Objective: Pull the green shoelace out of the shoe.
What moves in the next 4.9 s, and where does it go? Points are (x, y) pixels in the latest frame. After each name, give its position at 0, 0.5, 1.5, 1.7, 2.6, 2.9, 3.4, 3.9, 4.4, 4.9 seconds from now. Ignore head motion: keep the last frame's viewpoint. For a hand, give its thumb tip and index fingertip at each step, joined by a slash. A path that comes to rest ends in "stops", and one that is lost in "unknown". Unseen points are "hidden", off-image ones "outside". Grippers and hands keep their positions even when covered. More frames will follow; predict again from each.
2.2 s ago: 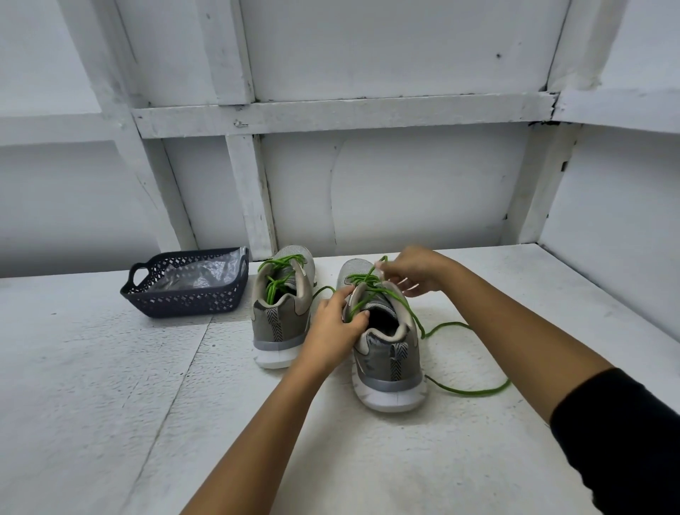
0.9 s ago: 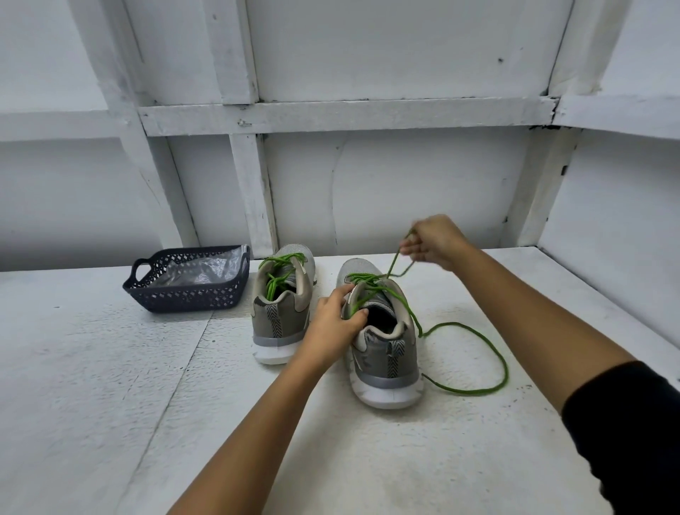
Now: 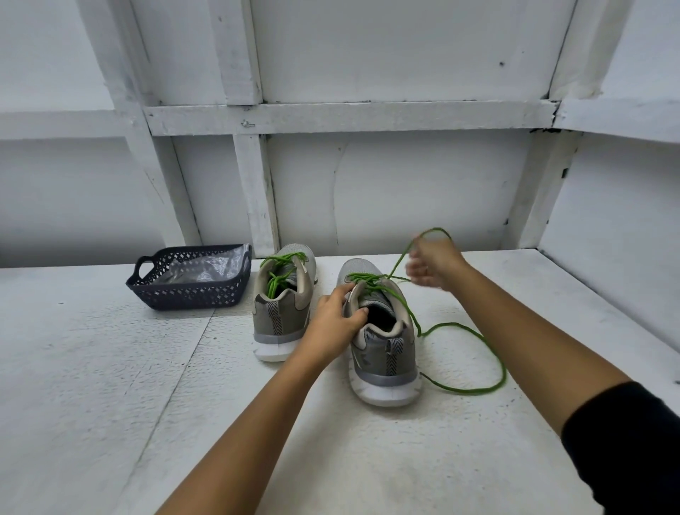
green shoelace: (382, 281) (381, 280) (373, 279) (370, 279) (365, 278) (368, 279) (366, 279) (367, 279) (363, 277) (362, 276)
left hand: (365, 306)/(355, 281) (369, 296)/(358, 288) (356, 258)/(365, 261) (357, 263)/(355, 268) (341, 231)/(342, 238) (358, 278)/(353, 283) (348, 244)/(342, 264) (351, 269)/(345, 279) (321, 213)/(321, 222) (323, 226)/(323, 233)
right hand: (413, 242)/(411, 258) (410, 238)/(410, 252) (389, 275)/(394, 300) (389, 277)/(392, 303) (390, 276)/(395, 303) (390, 276)/(395, 303) (388, 277)/(390, 302) (390, 277)/(393, 303) (388, 277)/(394, 303) (388, 276)/(388, 299)

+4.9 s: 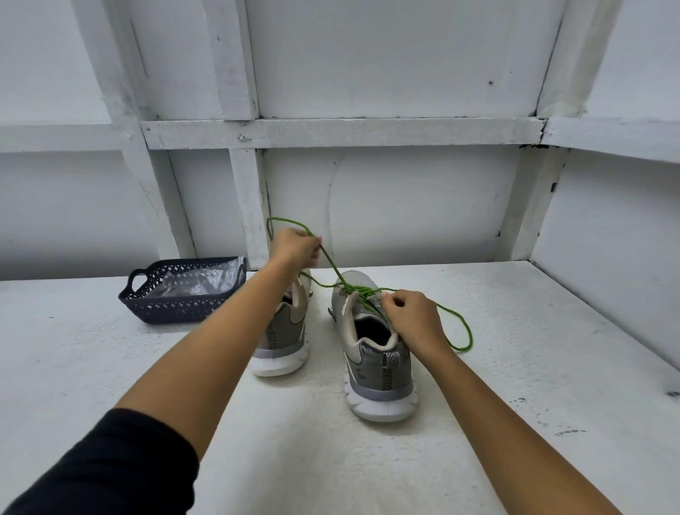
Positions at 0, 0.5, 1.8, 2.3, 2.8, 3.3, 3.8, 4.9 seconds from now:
green shoelace: (357, 289) (362, 291) (367, 291) (372, 296) (370, 296) (372, 294) (375, 295) (378, 292)
left hand: (319, 239)/(318, 246) (340, 273)/(338, 282) (362, 292)/(359, 291) (363, 317)/(349, 292) stops
right hand: (383, 289)/(383, 312) (383, 289)/(388, 315) (377, 291)/(376, 300) (376, 289)/(383, 297) (379, 282)/(378, 283) (374, 274)/(376, 279) (379, 251)/(382, 259) (399, 234)/(396, 242)

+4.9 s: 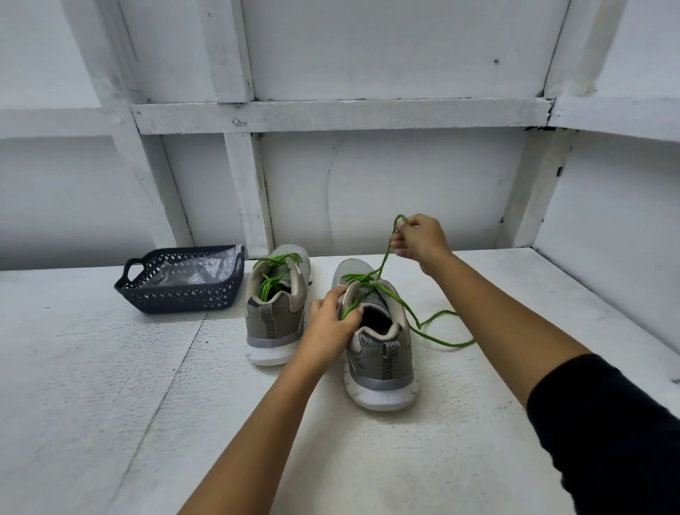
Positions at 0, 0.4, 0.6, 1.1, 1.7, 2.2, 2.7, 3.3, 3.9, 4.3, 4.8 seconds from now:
green shoelace: (377, 280) (375, 286) (375, 282) (377, 286) (381, 282) (378, 285) (367, 281) (368, 281) (364, 279) stops
left hand: (361, 304)/(349, 280) (361, 304)/(348, 281) (359, 304)/(346, 281) (359, 306)/(348, 283) (361, 304)/(349, 279) (361, 306)/(351, 288) (342, 284)/(346, 296) (338, 270)/(343, 275) (343, 282)/(347, 285) (332, 248)/(339, 258) (343, 282)/(340, 282)
right hand: (399, 221)/(396, 230) (374, 273)/(380, 279) (393, 244)/(391, 255) (382, 263)/(384, 271) (409, 236)/(402, 245) (403, 240)/(403, 252) (384, 278)/(389, 303) (386, 290)/(394, 314) (382, 278)/(382, 292) (382, 278)/(386, 299) (382, 280)/(387, 302)

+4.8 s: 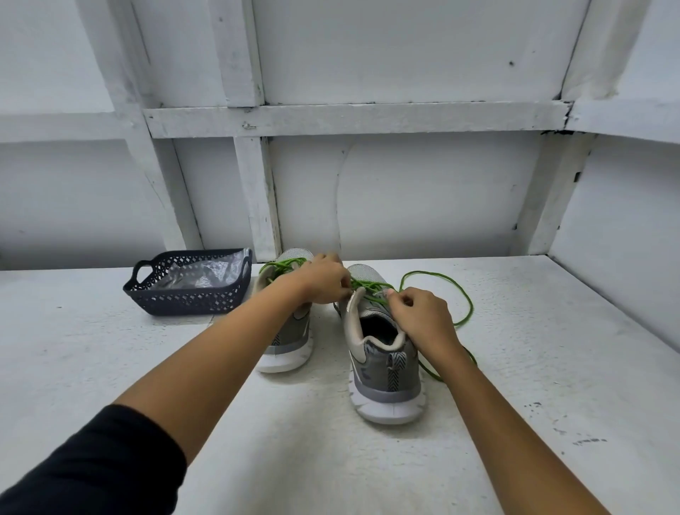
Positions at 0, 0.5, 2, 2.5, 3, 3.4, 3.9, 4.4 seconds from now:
left hand: (350, 287)/(347, 287) (309, 239)/(324, 210) (323, 238)/(328, 242) (352, 280)/(345, 284) (278, 236)/(276, 232) (336, 285)/(337, 281) (371, 280)/(361, 278) (365, 299)/(359, 280)
right hand: (390, 286)/(395, 309) (390, 285)/(397, 312) (391, 284)/(393, 303) (390, 285)/(395, 304) (399, 272)/(402, 302) (386, 286)/(385, 286) (379, 291)/(384, 298) (383, 287)/(383, 294)

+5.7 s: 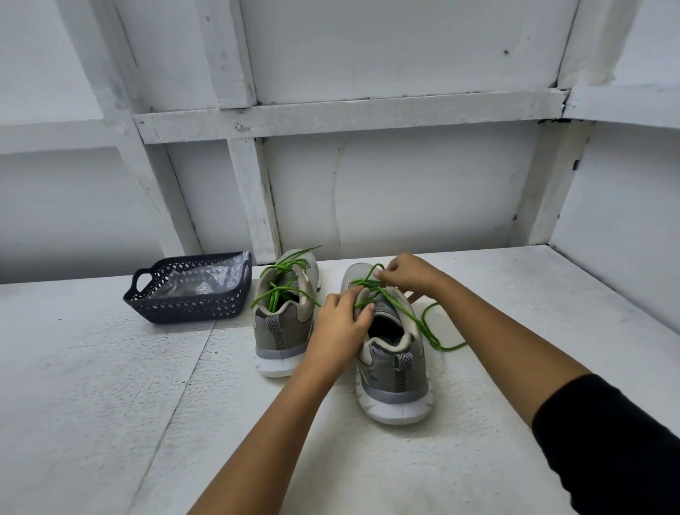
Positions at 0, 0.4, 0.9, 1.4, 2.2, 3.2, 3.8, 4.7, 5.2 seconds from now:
left hand: (371, 303)/(365, 285) (367, 303)/(360, 286) (366, 301)/(354, 283) (365, 301)/(363, 289) (364, 298)/(363, 286) (364, 299)/(363, 286) (350, 276)/(353, 288) (352, 268)/(354, 269) (355, 277)/(355, 280)
right hand: (376, 270)/(386, 284) (382, 253)/(381, 264) (392, 244)/(394, 260) (402, 236)/(400, 256) (385, 269)/(391, 277) (386, 270)/(396, 279) (396, 265)/(398, 288) (394, 289)/(393, 297) (391, 287)/(392, 299)

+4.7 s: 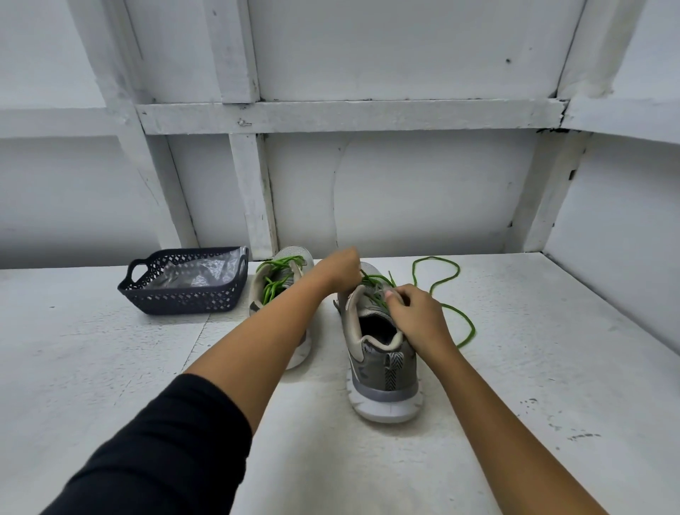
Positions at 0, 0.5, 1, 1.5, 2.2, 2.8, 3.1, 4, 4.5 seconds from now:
green shoelace: (376, 280) (372, 280) (368, 281) (366, 281) (362, 281) (368, 283) (358, 281) stops
left hand: (348, 267)/(350, 268) (351, 276)/(350, 279) (353, 267)/(337, 272) (337, 236)/(338, 235) (317, 234)/(312, 236) (346, 270)/(343, 272) (290, 228)/(289, 222) (326, 254)/(341, 236) (318, 252)/(320, 250)

